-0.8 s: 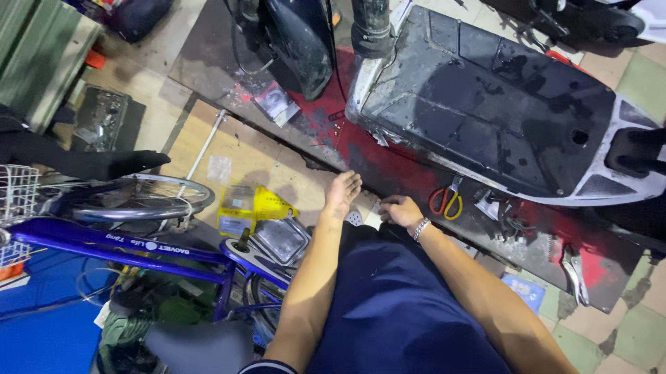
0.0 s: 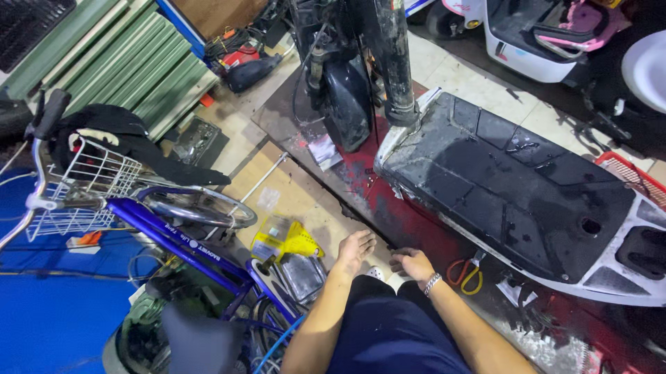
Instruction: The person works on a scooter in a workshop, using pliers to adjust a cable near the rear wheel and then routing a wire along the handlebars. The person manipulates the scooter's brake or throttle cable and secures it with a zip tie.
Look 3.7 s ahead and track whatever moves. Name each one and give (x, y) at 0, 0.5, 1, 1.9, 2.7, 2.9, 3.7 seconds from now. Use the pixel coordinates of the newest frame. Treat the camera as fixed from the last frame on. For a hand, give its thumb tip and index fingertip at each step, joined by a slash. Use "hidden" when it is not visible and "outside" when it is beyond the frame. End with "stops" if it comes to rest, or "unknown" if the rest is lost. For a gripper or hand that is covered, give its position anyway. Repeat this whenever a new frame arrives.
small dark metal bolts: (396, 252) (409, 249) (397, 230) (421, 262) (384, 245) (383, 240) (385, 226)
left hand: (363, 230)/(369, 230) (374, 227)/(381, 228) (392, 216)/(398, 219) (423, 246)/(427, 251) (382, 234)/(387, 235) (379, 225)/(384, 227) (388, 212)/(392, 215)
right hand: (395, 254)/(391, 253) (408, 249)/(403, 249) (395, 236)/(391, 232) (428, 260)/(423, 259) (390, 241)/(385, 238) (388, 239)/(382, 235) (396, 226)/(390, 222)

